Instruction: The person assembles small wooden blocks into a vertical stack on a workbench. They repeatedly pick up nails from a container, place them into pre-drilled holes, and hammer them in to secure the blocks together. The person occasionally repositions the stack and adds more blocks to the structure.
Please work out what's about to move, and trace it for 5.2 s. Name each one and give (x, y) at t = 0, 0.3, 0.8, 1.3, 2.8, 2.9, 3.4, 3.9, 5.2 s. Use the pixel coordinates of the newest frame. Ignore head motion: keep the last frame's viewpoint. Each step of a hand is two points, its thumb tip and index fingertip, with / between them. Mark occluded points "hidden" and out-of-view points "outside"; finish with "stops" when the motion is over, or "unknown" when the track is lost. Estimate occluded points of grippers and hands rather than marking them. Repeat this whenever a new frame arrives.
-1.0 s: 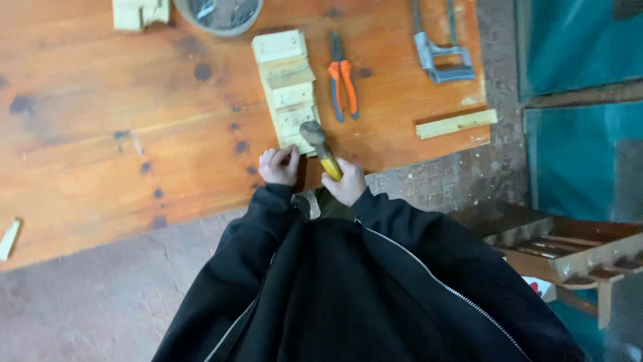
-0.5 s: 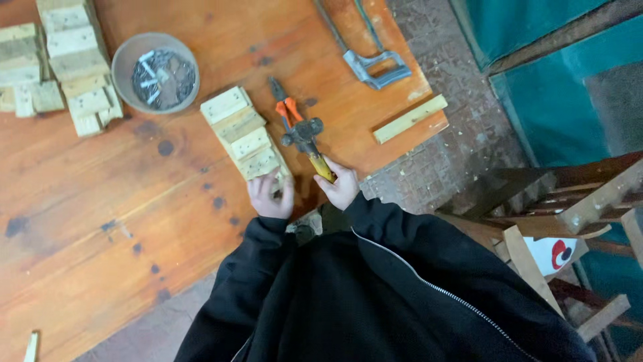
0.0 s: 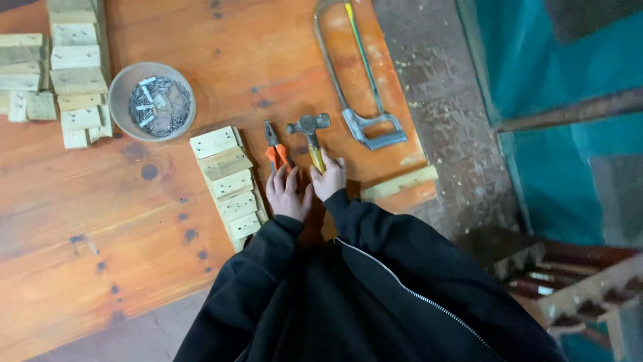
nailed stack of wooden blocks: (230, 184) (230, 184) (230, 184) (230, 184) (234, 187) (233, 188) (215, 200) (189, 213) (141, 223)
left hand: (310, 184)/(297, 168) (301, 178)/(291, 161) (301, 174)/(290, 160) (209, 200)/(196, 194) (217, 211)/(212, 202) (215, 213)/(211, 203) (198, 226)/(193, 215) (173, 239)/(169, 230) (149, 242)/(145, 249)
right hand: (312, 167)/(323, 146) (312, 156)/(321, 135) (305, 153)/(313, 129) (263, 187)/(255, 183) (263, 205)/(256, 192) (262, 207)/(256, 194) (247, 217)/(240, 204) (221, 228)/(214, 216) (201, 221)/(204, 221)

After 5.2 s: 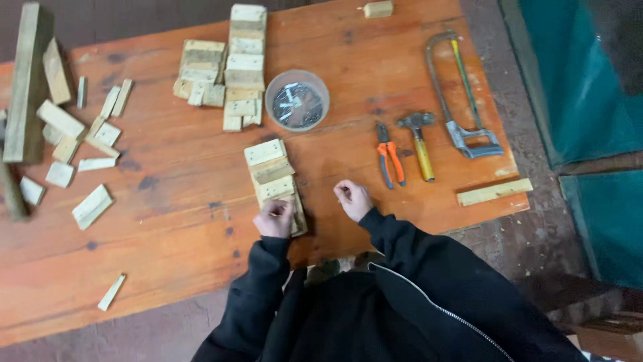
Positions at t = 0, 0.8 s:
left hand: (291, 201)/(288, 206) (504, 213)/(499, 205)
right hand: (335, 189)/(336, 190) (498, 222)/(501, 217)

